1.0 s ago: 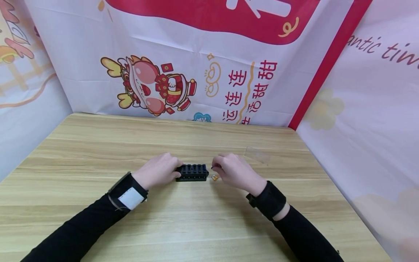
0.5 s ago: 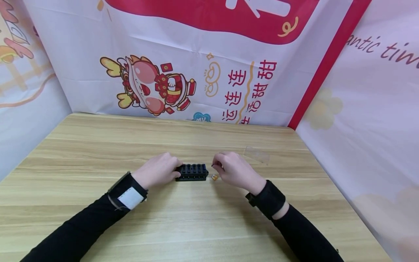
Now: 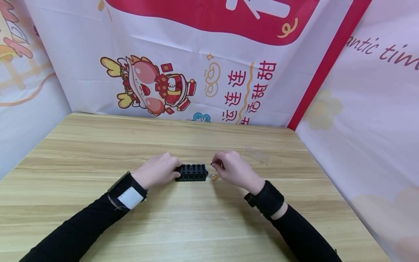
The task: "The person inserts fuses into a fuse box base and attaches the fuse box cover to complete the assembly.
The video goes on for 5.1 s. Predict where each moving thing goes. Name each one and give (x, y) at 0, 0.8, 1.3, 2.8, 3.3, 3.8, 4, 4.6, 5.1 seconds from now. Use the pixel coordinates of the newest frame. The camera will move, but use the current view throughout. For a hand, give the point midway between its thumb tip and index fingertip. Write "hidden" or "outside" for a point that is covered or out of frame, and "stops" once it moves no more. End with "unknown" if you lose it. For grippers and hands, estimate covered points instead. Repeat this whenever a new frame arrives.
blue blade fuse: (212, 164) (206, 159) (203, 162) hidden hidden hidden hidden hidden hidden
right hand: (210, 165) (204, 160) (202, 162) (201, 164) stops

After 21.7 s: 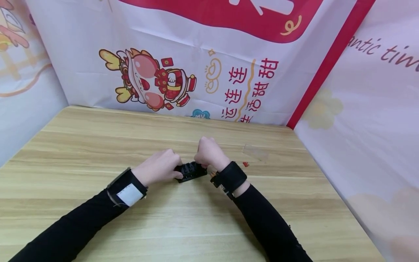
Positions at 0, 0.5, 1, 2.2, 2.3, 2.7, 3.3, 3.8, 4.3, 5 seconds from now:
right hand: (199, 159) (198, 162) (200, 155) (230, 147) (233, 149) (241, 156) (246, 160) (242, 162) stops

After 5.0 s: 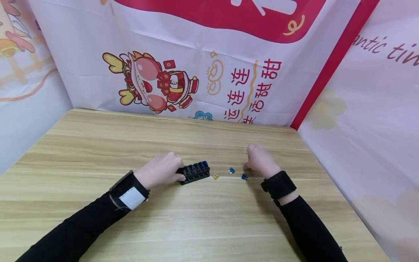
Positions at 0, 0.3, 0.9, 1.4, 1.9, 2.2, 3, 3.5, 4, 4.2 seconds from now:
right hand: (244, 164) (244, 164) (246, 164) (246, 161) (249, 160) (247, 159) (248, 158) (246, 156) (242, 154) (243, 155)

